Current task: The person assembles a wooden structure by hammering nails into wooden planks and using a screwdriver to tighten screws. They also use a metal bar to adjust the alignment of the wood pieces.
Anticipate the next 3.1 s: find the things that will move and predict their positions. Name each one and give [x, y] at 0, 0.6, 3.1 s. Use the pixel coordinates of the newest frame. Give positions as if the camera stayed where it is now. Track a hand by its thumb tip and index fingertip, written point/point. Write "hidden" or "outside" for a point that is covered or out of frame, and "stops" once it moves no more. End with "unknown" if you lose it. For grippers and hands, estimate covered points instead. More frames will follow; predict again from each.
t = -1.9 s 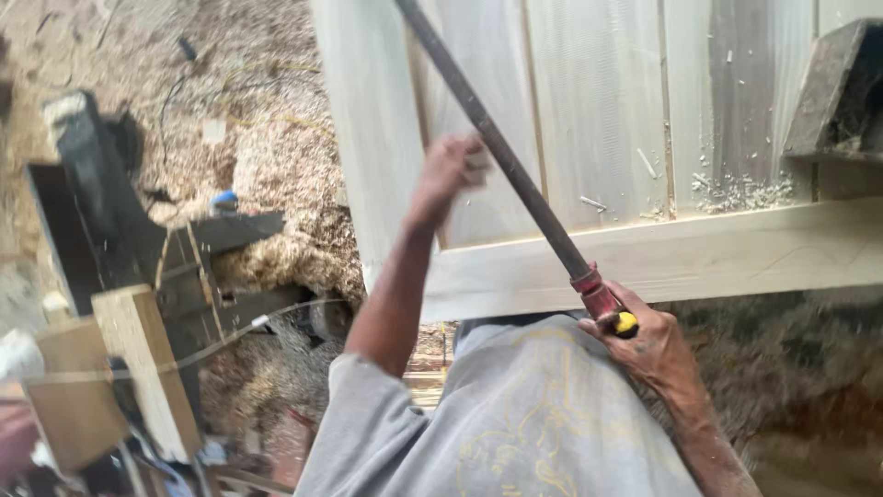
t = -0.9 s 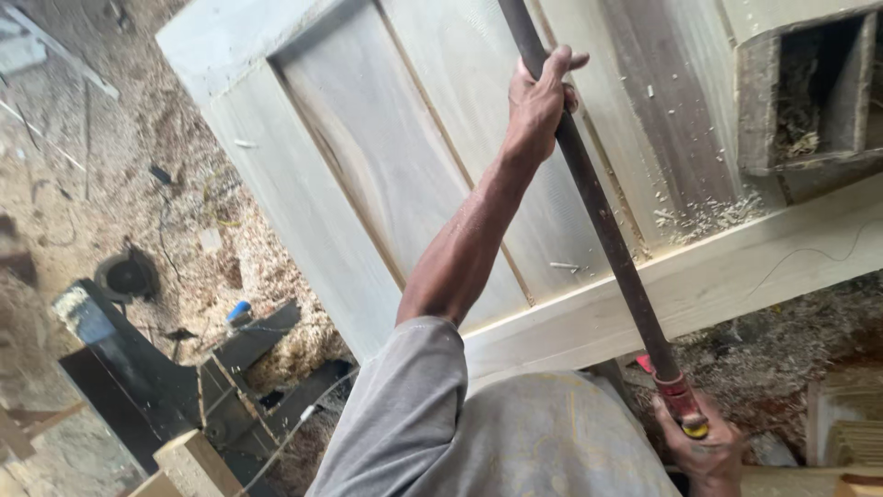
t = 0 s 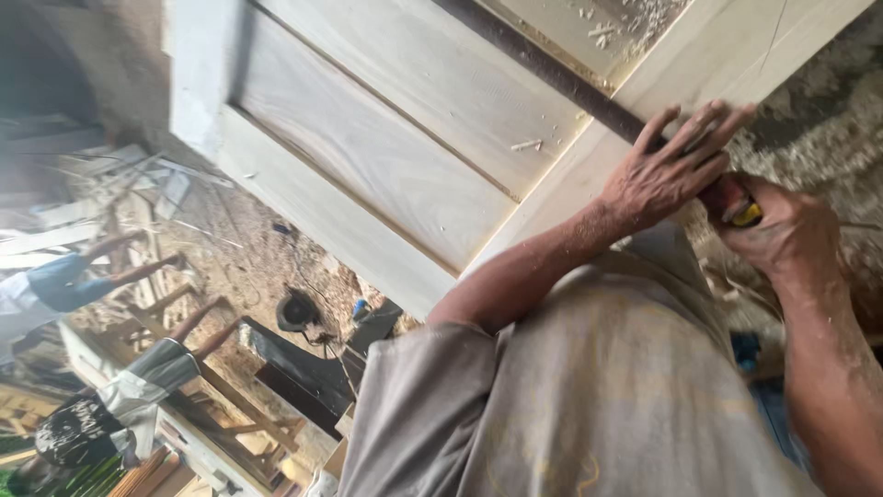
metal pipe clamp with red jaw: [573, 86] [568, 93] [624, 111]
yellow and black screwdriver: [748, 214] outside [745, 313]
left hand: [707, 188]/[726, 166] [685, 191]/[709, 156] [711, 181]/[731, 131]
right hand: [710, 209]/[730, 199] outside [686, 335]/[704, 321]

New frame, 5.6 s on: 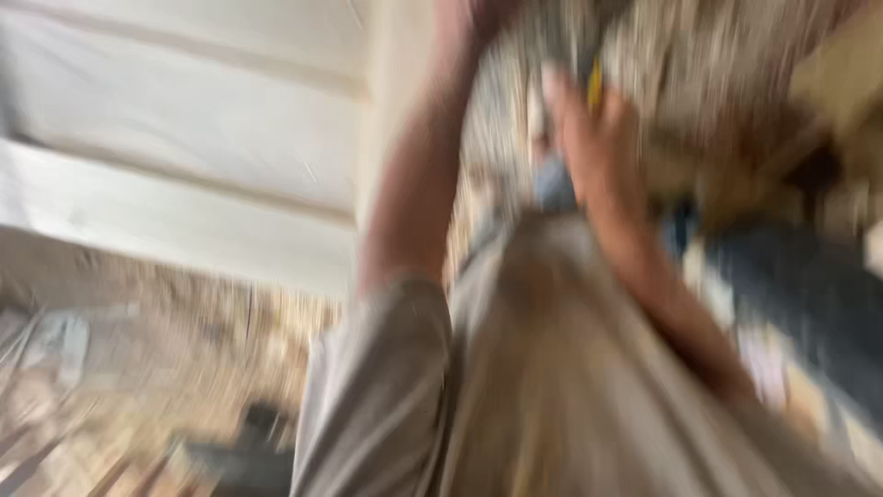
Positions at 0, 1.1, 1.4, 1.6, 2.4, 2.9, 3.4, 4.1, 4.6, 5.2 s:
metal pipe clamp with red jaw: hidden outside outside [472, 47] stops
yellow and black screwdriver: [596, 86] [609, 72] stops
left hand: [571, 12]/outside [542, 1]/outside [524, 43]/outside [512, 75]/[440, 64] outside outside outside outside outside outside
right hand: [567, 119]/[584, 132] outside outside outside outside outside outside outside outside outside

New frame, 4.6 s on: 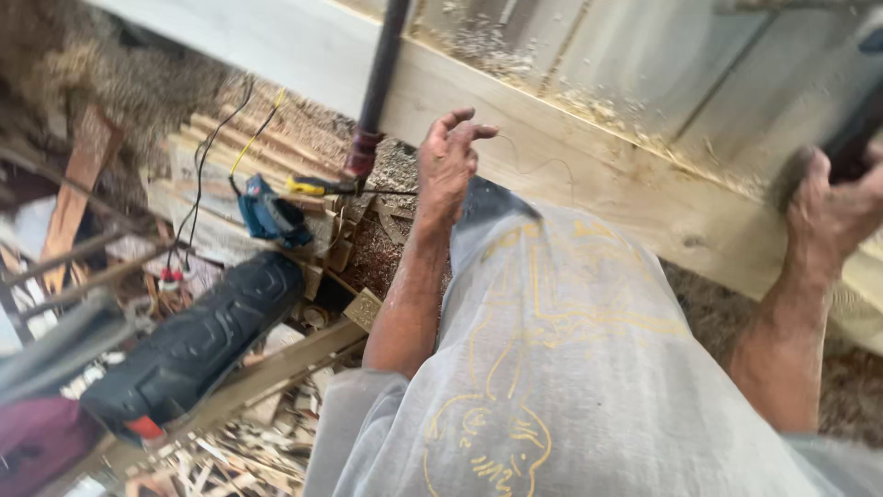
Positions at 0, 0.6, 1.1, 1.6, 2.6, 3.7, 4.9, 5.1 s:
claw hammer with dark handle: [855, 131] [833, 166] [708, 220] [668, 232] [709, 268] [634, 181] [519, 106] [496, 104]
small bunch of nails: [503, 139] [523, 118] hidden hidden [467, 108] [453, 108] hidden hidden
left hand: [471, 127]/[473, 120] [529, 123]/[532, 119] [600, 139]/[607, 133] [595, 135]/[603, 123] [489, 93]/[491, 85] [467, 104]/[466, 99] [476, 72]/[477, 65] [475, 68]/[473, 58]
right hand: [829, 170]/[861, 159] [764, 190]/[768, 203] [659, 255]/[668, 264] [639, 261]/[656, 251] [640, 255]/[649, 245] [633, 210]/[641, 221] [536, 167]/[555, 150] [510, 147]/[534, 135]

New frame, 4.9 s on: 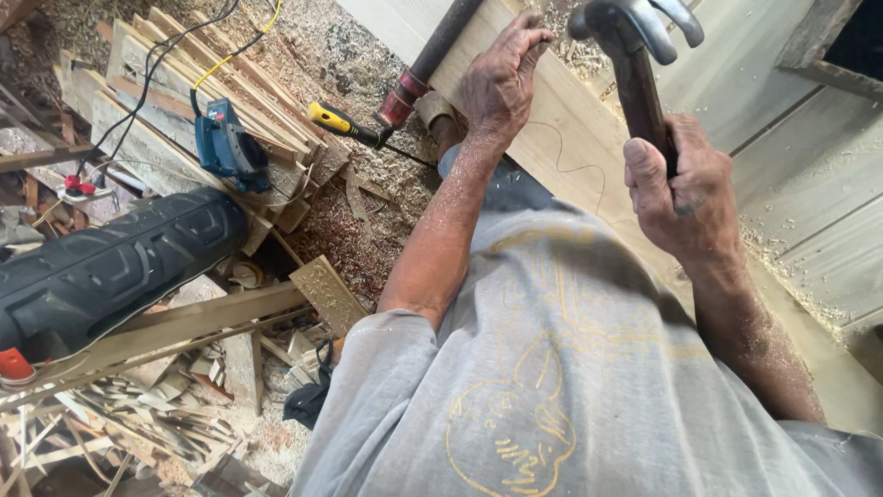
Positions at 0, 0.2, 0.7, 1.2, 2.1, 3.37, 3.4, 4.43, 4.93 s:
claw hammer with dark handle: [637, 83] [607, 75] [655, 55] [619, 80] [609, 74] outside outside outside outside
left hand: [543, 48]/[544, 41] [547, 42]/[545, 32] [484, 26]/[495, 10] [485, 51]/[483, 47] [409, 22]/[413, 2] outside outside outside outside
right hand: [629, 152]/[639, 142] [603, 126]/[618, 122] [624, 139]/[621, 146] [608, 124]/[602, 134] [582, 126]/[591, 144] outside outside outside outside

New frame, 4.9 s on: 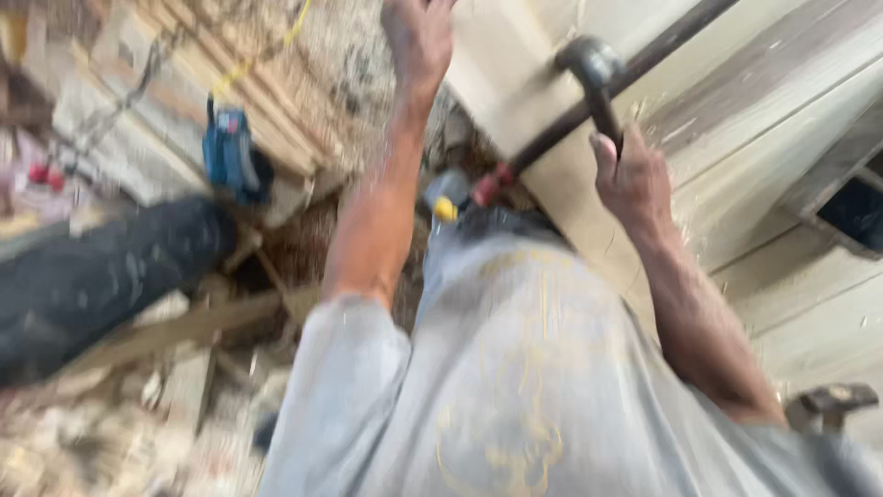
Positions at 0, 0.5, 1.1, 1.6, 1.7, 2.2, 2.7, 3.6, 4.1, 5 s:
claw hammer with dark handle: [600, 104] [583, 130] [587, 147] [573, 127] [564, 104] outside outside outside [546, 20] [636, 199]
small bunch of nails: hidden [472, 39] [449, 14] outside outside hidden hidden hidden hidden hidden
left hand: outside/[453, 2] [468, 6]/outside [464, 26]/[460, 16] outside outside outside outside outside outside outside
right hand: [590, 149]/[605, 154] [583, 155]/[595, 166] [582, 176]/[597, 187] [568, 160]/[581, 184] [555, 142]/[565, 167] [522, 1]/[532, 24] [506, 4]/[522, 43] [517, 5]/[514, 46] [532, 70]/[539, 105] [633, 227]/[656, 232]

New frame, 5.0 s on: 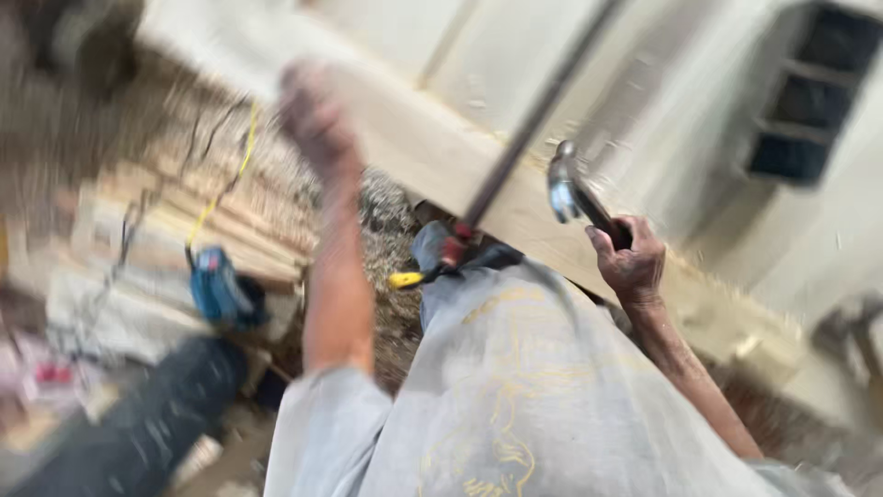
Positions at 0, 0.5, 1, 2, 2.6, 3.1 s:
wooden three-compartment nail box: [806, 94] [806, 94] [792, 163] [821, 171] stops
claw hammer with dark handle: [588, 204] [659, 266] [659, 266] [659, 266] [659, 266] [650, 246]
small bunch of nails: hidden hidden hidden [769, 194] [750, 174] hidden
left hand: [340, 92]/[333, 66] [504, 220]/[480, 192] [636, 289]/[625, 268] [754, 145]/[790, 180] [734, 162]/[755, 160] [720, 98]/[727, 93]
right hand: [591, 231]/[614, 229] [841, 196]/[832, 191] [750, 219]/[774, 198] [801, 209]/[799, 200] [777, 190]/[777, 181] [671, 245]/[691, 238]

